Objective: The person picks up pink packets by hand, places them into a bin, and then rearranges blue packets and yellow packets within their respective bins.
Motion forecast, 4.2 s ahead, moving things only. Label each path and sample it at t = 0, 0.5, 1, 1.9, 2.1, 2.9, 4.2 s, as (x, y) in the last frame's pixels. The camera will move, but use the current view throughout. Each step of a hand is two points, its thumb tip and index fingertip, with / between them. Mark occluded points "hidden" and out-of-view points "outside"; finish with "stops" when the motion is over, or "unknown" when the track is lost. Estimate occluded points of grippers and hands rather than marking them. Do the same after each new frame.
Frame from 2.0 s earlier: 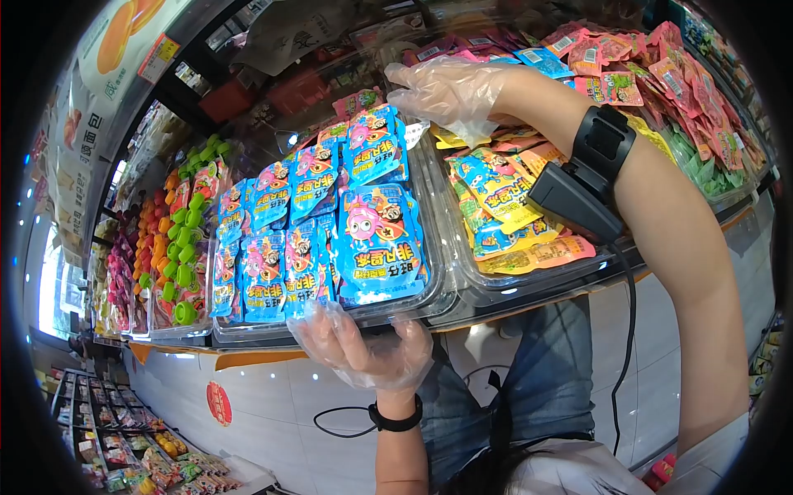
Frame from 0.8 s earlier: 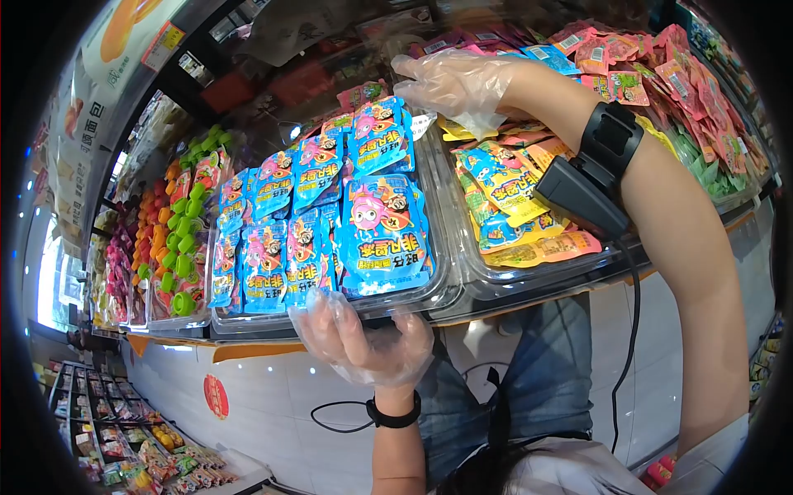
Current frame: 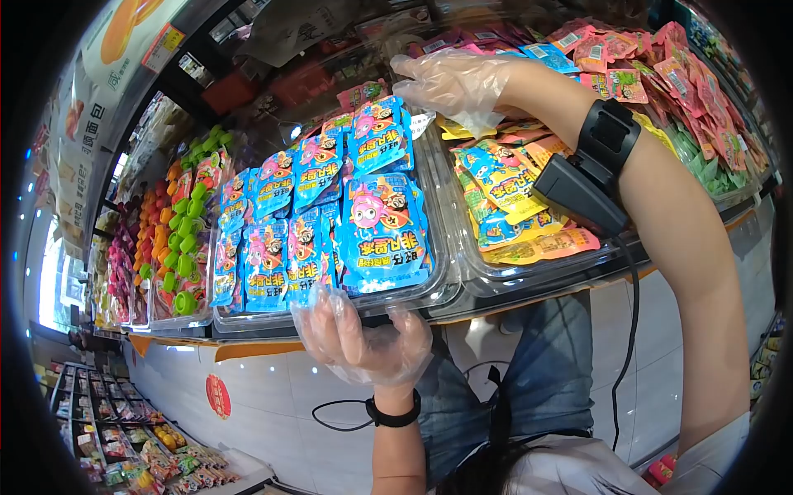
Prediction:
left hand: (389, 305)/(347, 301) (391, 307)/(350, 301) (389, 306)/(349, 302) (393, 305)/(348, 302) (397, 304)/(348, 303) (414, 320)/(377, 295) (412, 310)/(375, 296)

